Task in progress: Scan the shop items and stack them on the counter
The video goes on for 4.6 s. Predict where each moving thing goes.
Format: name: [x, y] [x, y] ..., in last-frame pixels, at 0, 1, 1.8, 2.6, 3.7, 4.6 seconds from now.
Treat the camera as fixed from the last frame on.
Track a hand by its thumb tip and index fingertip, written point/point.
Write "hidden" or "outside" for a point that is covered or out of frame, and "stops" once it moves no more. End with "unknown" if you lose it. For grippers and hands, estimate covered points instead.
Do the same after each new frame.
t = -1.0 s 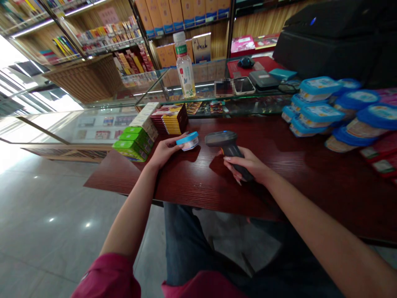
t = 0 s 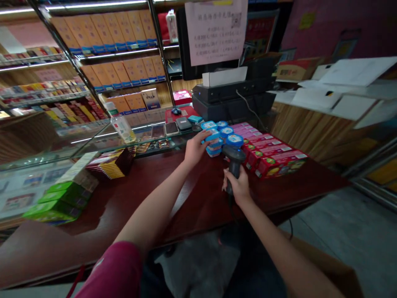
dark gray barcode scanner: [234, 165] [161, 173] [153, 188] [169, 172] [184, 161] [159, 178]
yellow and maroon flat packet: [108, 159] [109, 158] [141, 168] [142, 167] [192, 148] [192, 148]
yellow and maroon flat packet: hidden hidden [107, 161] [107, 161] [107, 161] [142, 163]
left hand: [209, 143]/[213, 134] [112, 170]/[102, 158] [137, 171]/[141, 167] [140, 171]/[141, 166] [153, 165]/[158, 149] [140, 165]/[141, 165]
right hand: [222, 169]/[229, 168] [156, 177]/[157, 175] [150, 205]/[154, 195] [162, 181]/[170, 178] [184, 164]/[179, 166] [161, 193]/[162, 181]

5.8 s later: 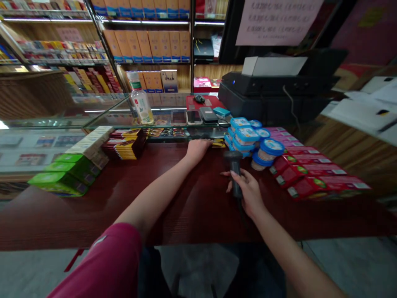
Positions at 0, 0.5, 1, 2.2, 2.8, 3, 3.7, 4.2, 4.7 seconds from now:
dark gray barcode scanner: [235, 166] [225, 167] [171, 163] [196, 161] [232, 173] [229, 173] [161, 170] [159, 175] [197, 159]
yellow and maroon flat packet: [122, 141] [122, 141] [127, 145] [166, 150] [218, 141] stops
yellow and maroon flat packet: hidden hidden hidden [122, 145] [122, 145] [122, 145] [135, 146] [146, 149] [165, 149]
left hand: [210, 145]/[214, 142] [199, 149]/[206, 134] [119, 154]/[124, 144] [158, 155]/[162, 151] [213, 145]/[218, 142] [204, 149]/[211, 138] [126, 153]/[131, 144] [143, 155]/[146, 152] [161, 156]/[163, 151]
right hand: [230, 171]/[233, 170] [220, 172]/[222, 168] [169, 181]/[169, 168] [194, 173]/[195, 165] [231, 187]/[230, 174] [229, 187]/[228, 174] [164, 189]/[162, 170] [164, 195]/[161, 175] [194, 170]/[196, 160]

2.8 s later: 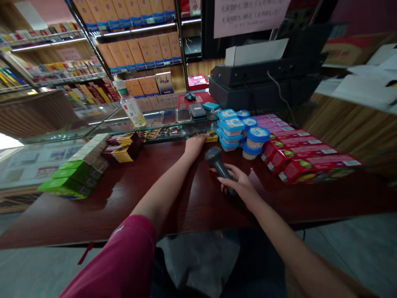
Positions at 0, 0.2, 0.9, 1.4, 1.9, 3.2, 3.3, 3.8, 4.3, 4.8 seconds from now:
dark gray barcode scanner: [218, 165] [214, 165] [151, 169] [150, 173] [183, 154] [150, 165] [151, 165] [147, 173] [150, 173] [211, 160]
yellow and maroon flat packet: [118, 149] [118, 149] [128, 149] [138, 151] [155, 149] [189, 137] [189, 137] [189, 137] [189, 137] hidden
yellow and maroon flat packet: hidden hidden hidden [114, 153] [114, 153] [114, 153] [114, 154] [124, 153] [130, 155] [190, 138]
left hand: [204, 141]/[209, 137] [195, 145]/[201, 134] [120, 157]/[125, 148] [136, 157]/[140, 154] [153, 156]/[155, 151] [125, 160]/[122, 148] [122, 161]/[121, 149] [126, 153]/[128, 150] [132, 155]/[134, 152] [186, 144]/[191, 138]
right hand: [216, 178]/[218, 166] [214, 177]/[215, 166] [154, 185]/[152, 169] [154, 191]/[152, 173] [181, 165]/[184, 156] [153, 180]/[151, 168] [154, 181]/[152, 169] [153, 190]/[150, 174] [157, 190]/[153, 173] [214, 177]/[210, 162]

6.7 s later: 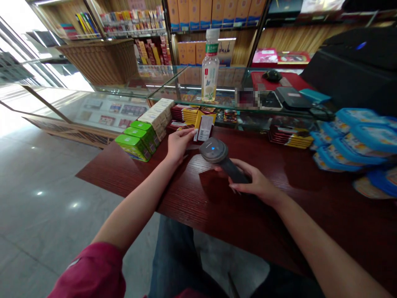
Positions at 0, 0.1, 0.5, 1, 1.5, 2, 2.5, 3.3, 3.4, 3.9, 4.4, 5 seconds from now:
dark gray barcode scanner: [223, 161] [222, 161] [228, 157] [343, 182] [345, 181] [249, 155] [221, 155] [239, 151] [263, 153] [334, 174] [320, 174] [217, 148]
yellow and maroon flat packet: [205, 127] [205, 128] [207, 130] [291, 128] [304, 130] [293, 129] [293, 129] [293, 129] [293, 129] hidden hidden hidden
yellow and maroon flat packet: hidden hidden hidden [188, 127] [188, 127] [185, 125] [191, 119] [203, 130] [212, 130] [294, 128] stops
left hand: [198, 130]/[196, 129] [199, 131]/[197, 130] [199, 134]/[198, 132] [275, 131]/[280, 128] [284, 140]/[296, 131] [178, 133]/[185, 120] [183, 129]/[184, 124] [196, 136]/[197, 132] [205, 137]/[207, 132] [282, 134]/[293, 129] [266, 135]/[285, 120] [175, 135]/[184, 127]
right hand: [228, 186]/[221, 161] [228, 187]/[221, 162] [231, 184]/[226, 157] [334, 195]/[325, 181] [342, 197]/[329, 182] [245, 169]/[239, 158] [223, 178]/[219, 157] [237, 173]/[236, 152] [258, 172]/[257, 155] [326, 188]/[319, 173] [314, 188]/[308, 170] [214, 164]/[212, 150]

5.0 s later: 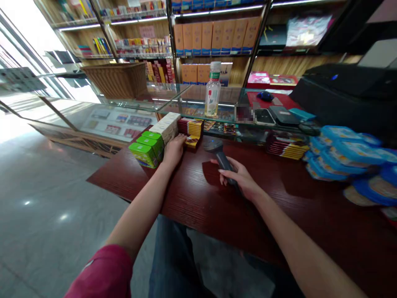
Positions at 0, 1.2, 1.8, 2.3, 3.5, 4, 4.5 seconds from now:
dark gray barcode scanner: [221, 157] [274, 170] [320, 185] [243, 167] [226, 163] [329, 183] [320, 181]
yellow and maroon flat packet: [190, 140] [231, 142] [292, 140] [289, 141] [289, 141] [289, 141] hidden
yellow and maroon flat packet: hidden [188, 140] [188, 140] [193, 141] [203, 141] [284, 132] [294, 142]
left hand: [181, 145]/[189, 138] [225, 147]/[228, 140] [284, 147]/[297, 142] [191, 146]/[198, 138] [196, 142]/[196, 140] [276, 134]/[276, 131] [282, 147]/[289, 143]
right hand: [218, 171]/[216, 159] [268, 182]/[267, 170] [314, 195]/[309, 182] [246, 181]/[236, 172] [222, 182]/[224, 165] [317, 190]/[317, 183] [314, 192]/[310, 180]

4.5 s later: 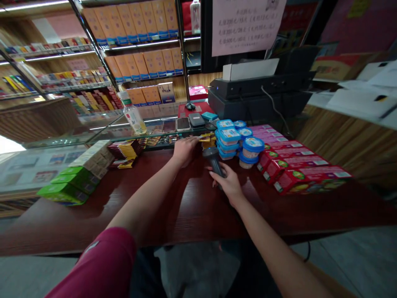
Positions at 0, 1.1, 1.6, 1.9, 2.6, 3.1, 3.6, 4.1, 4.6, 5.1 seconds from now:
dark gray barcode scanner: [215, 162] [148, 167] [143, 174] [143, 172] [178, 160] [218, 158] [206, 162] [149, 172] stops
yellow and maroon flat packet: [123, 163] [130, 163] [135, 156] [139, 156] [152, 150] [207, 136] stops
yellow and maroon flat packet: hidden hidden hidden hidden [123, 165] [123, 165] [123, 165] [130, 165] [142, 166] [142, 162]
left hand: [196, 144]/[201, 140] [121, 169]/[129, 162] [126, 160]/[130, 156] [131, 160]/[134, 158] [144, 155]/[147, 151] [197, 141]/[205, 137] [187, 146]/[194, 135] [121, 171]/[125, 160] [135, 170]/[138, 165] [139, 171]/[139, 162]
right hand: [209, 171]/[214, 163] [144, 178]/[148, 172] [142, 189]/[145, 174] [142, 189]/[145, 174] [172, 172]/[179, 163] [213, 166]/[216, 162] [200, 174]/[204, 165] [144, 184]/[151, 177] [148, 186]/[153, 181] [147, 185]/[152, 180]

